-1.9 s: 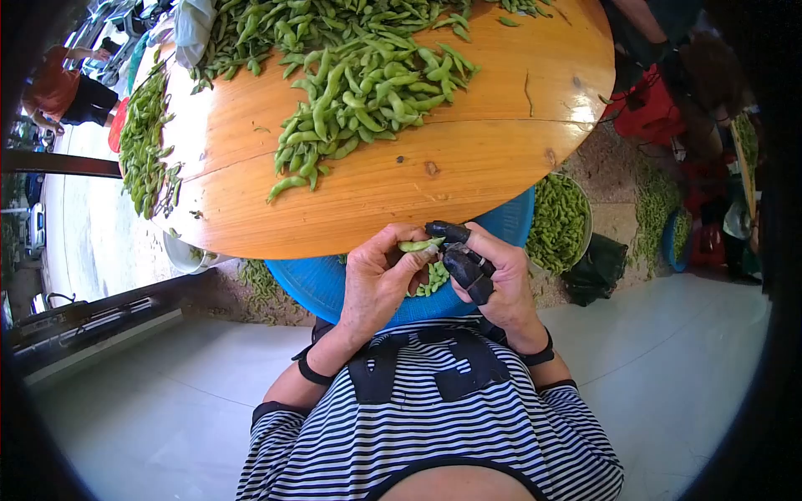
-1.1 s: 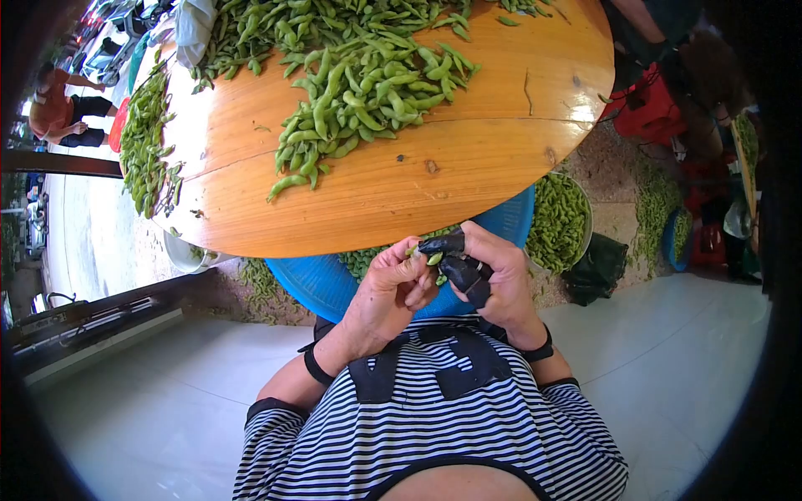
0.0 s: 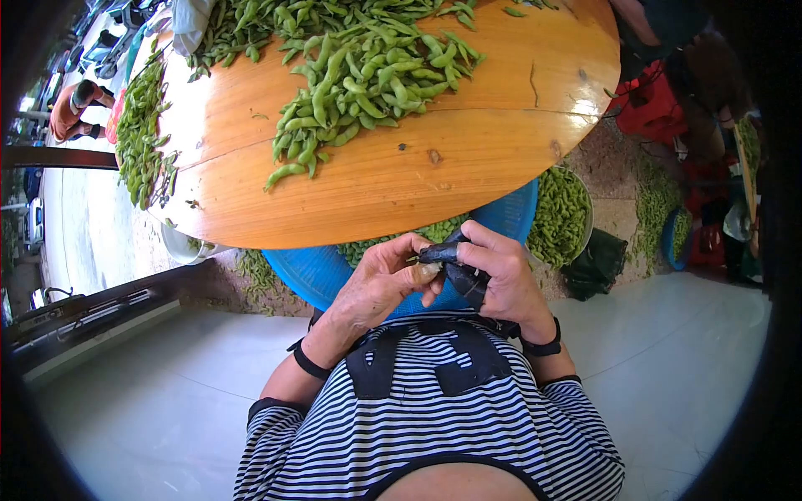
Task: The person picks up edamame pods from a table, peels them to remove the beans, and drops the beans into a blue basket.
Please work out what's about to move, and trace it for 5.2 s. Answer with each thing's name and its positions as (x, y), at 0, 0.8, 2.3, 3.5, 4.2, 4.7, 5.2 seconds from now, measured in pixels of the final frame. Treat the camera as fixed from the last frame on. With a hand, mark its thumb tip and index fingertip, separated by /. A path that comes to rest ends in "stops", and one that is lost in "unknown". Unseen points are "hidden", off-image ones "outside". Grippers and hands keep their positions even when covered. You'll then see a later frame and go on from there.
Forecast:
green edamame pod: (430, 266) (436, 264) (464, 262) hidden hidden hidden hidden
green edamame pod: (284, 172) (284, 172) (284, 172) (426, 224) (432, 260) (422, 281) (425, 260)
left hand: (433, 265)/(435, 261) (434, 269)/(442, 253) (438, 281)/(455, 269) (412, 234)/(406, 240) (405, 250)/(414, 272) (424, 262)/(414, 260) (437, 270)/(423, 255)
right hand: (451, 283)/(449, 260) (456, 272)/(456, 254) (484, 258)/(483, 247) (446, 260)/(430, 247) (456, 277)/(452, 272) (446, 294)/(449, 284) (450, 285)/(456, 276)

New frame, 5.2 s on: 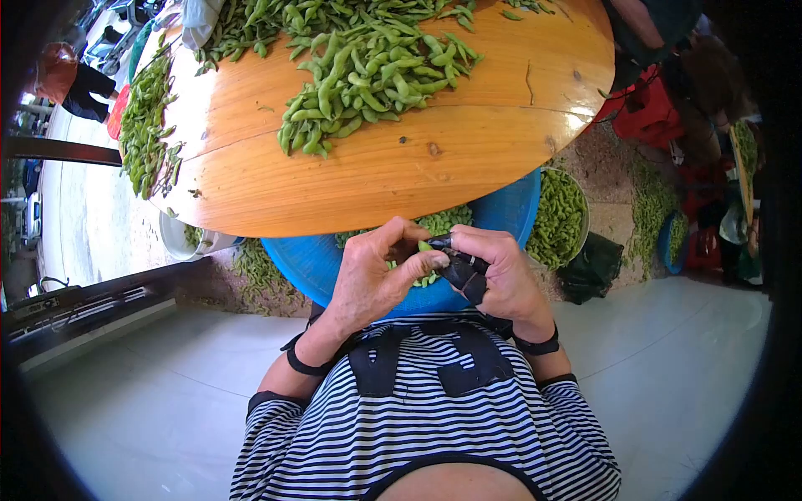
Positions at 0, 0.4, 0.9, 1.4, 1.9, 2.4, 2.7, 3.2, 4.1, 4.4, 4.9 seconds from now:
green edamame pod: (426, 248) (420, 231) (415, 230) (425, 231) (429, 236) (432, 236) (425, 238) (433, 230) (441, 236) stops
left hand: (438, 257)/(424, 244) (413, 233)/(429, 223) (406, 237)/(429, 214) (416, 234)/(437, 215) (415, 250)/(444, 223) (424, 244)/(440, 227) (425, 250)/(438, 235) (434, 234)/(444, 233) (437, 243)/(443, 252) (427, 234)/(437, 251) (429, 238)/(419, 271)
right hand: (451, 272)/(456, 263) (441, 263)/(442, 241) (432, 256)/(435, 239) (438, 258)/(445, 235) (448, 264)/(453, 244) (438, 268)/(455, 250) (435, 268)/(450, 250) (451, 251)/(464, 242) (457, 251)/(449, 240) (459, 241)/(449, 240) (448, 249)/(442, 226)

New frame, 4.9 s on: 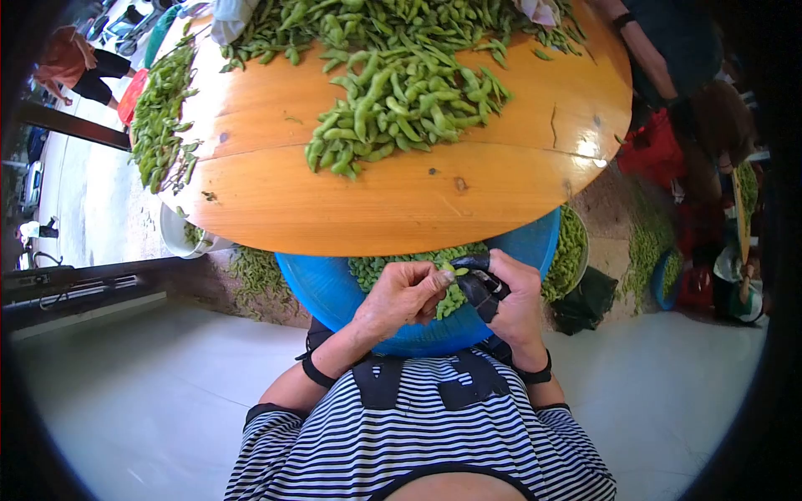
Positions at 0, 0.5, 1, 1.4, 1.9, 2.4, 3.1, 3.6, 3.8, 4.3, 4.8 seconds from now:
green edamame pod: hidden hidden hidden hidden (380, 172) (451, 228) (452, 256) (458, 270) (458, 266) (451, 264) (444, 275)
left hand: (447, 269)/(433, 300) (446, 277)/(447, 294) (353, 212)/(354, 190) (382, 159)/(373, 126) (389, 178)/(385, 164) (440, 241)/(440, 228) (440, 270)/(433, 262) (460, 287)/(448, 277) (453, 272)/(442, 268) (448, 265)/(454, 276) (443, 279)/(468, 267)
right hand: (465, 281)/(462, 260) (459, 280)/(453, 268) (602, 263)/(600, 249) (593, 263)/(591, 237) (581, 244)/(584, 224) (475, 259)/(462, 240) (465, 271)/(458, 257) (470, 277)/(465, 263) (471, 279)/(470, 267) (459, 293)/(469, 273) (453, 301)/(457, 267)

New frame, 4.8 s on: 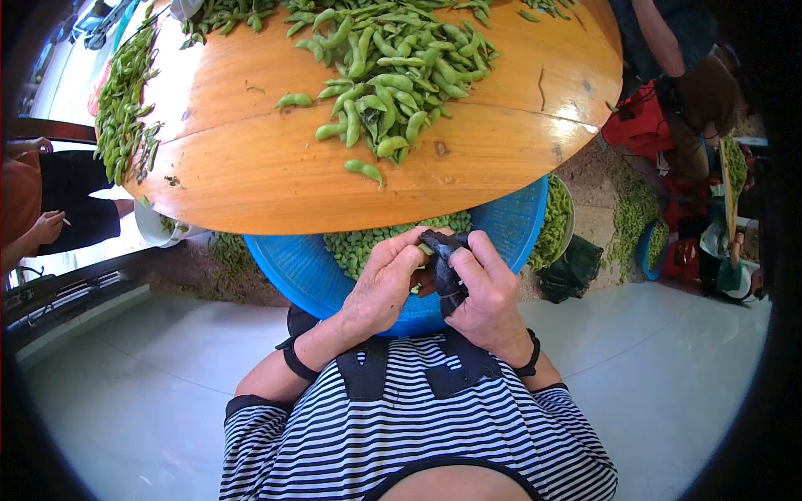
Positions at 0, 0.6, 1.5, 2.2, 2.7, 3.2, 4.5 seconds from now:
green edamame pod: (426, 249) (589, 216) hidden hidden hidden hidden hidden
green edamame pod: (365, 169) (365, 169) (445, 243) (442, 252) (432, 246) (438, 242) hidden
green edamame pod: (391, 145) (391, 145) (391, 145) (391, 145) (391, 145) (391, 145) (373, 130)
left hand: (425, 254)/(453, 239) (388, 251)/(408, 228) (436, 249)/(429, 245) (439, 263)/(435, 244) (428, 248)/(426, 258) (435, 246)/(443, 261) (373, 167)/(386, 137)
right hand: (437, 277)/(441, 241) (598, 252)/(598, 222) (459, 270)/(450, 246) (455, 276)/(448, 245) (451, 268)/(448, 249) (451, 267)/(456, 240) (572, 230)/(576, 201)

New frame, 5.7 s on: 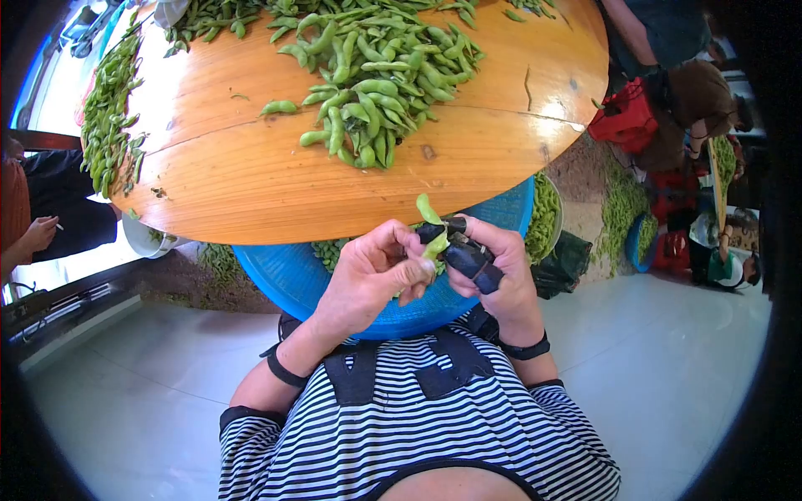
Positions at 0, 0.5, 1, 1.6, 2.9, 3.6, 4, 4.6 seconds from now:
green edamame pod: (434, 235) (426, 231) (410, 239) (441, 269) (435, 267) (427, 246) (415, 236) hidden
left hand: (431, 259)/(423, 256) (418, 255)/(413, 259) (415, 259)/(428, 252) (424, 275)/(429, 242) (439, 281)/(429, 274) (425, 253)/(430, 276) (408, 255)/(419, 255) (302, 159)/(305, 134)
right hand: (448, 263)/(433, 247) (442, 269)/(437, 251) (423, 283)/(432, 257) (470, 286)/(468, 270) (461, 281)/(454, 259) (449, 279)/(453, 266) (440, 279)/(443, 262) (587, 249)/(585, 232)

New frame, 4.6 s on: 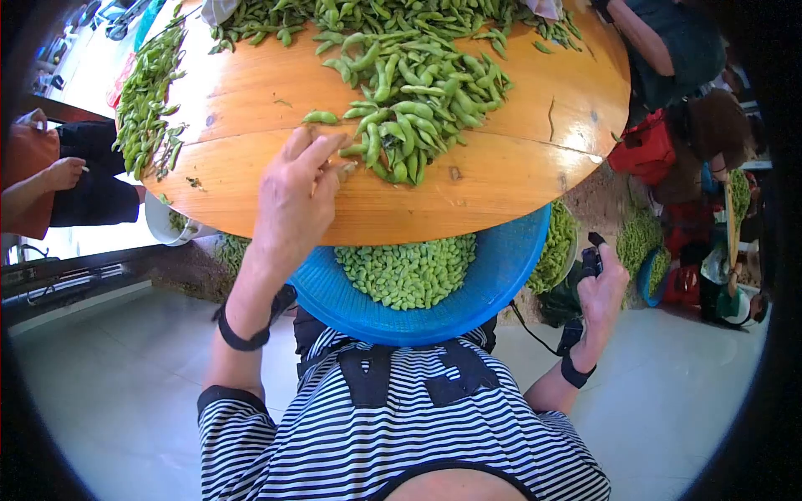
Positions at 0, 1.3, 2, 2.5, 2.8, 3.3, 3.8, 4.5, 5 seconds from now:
green edamame pod: (351, 150) (440, 250) (434, 264) (485, 250) hidden hidden hidden hidden hidden
green edamame pod: hidden (378, 181) (378, 181) (378, 181) (379, 181) (401, 219) (440, 244) (380, 216) (382, 217)
left hand: (341, 168)/(345, 145) (426, 254)/(408, 242) (425, 272)/(431, 239) (410, 287)/(433, 250) (358, 189)/(372, 171) (387, 234)/(393, 218) (421, 263)/(421, 244) (371, 237)/(361, 219) (370, 240)/(363, 219)
right hand: (596, 276)/(595, 259) (453, 259)/(443, 267) (448, 287)/(451, 277) (492, 272)/(494, 259) (594, 281)/(590, 256) (509, 281)/(501, 244) (464, 287)/(464, 272) (444, 270)/(427, 239) (498, 278)/(489, 249)

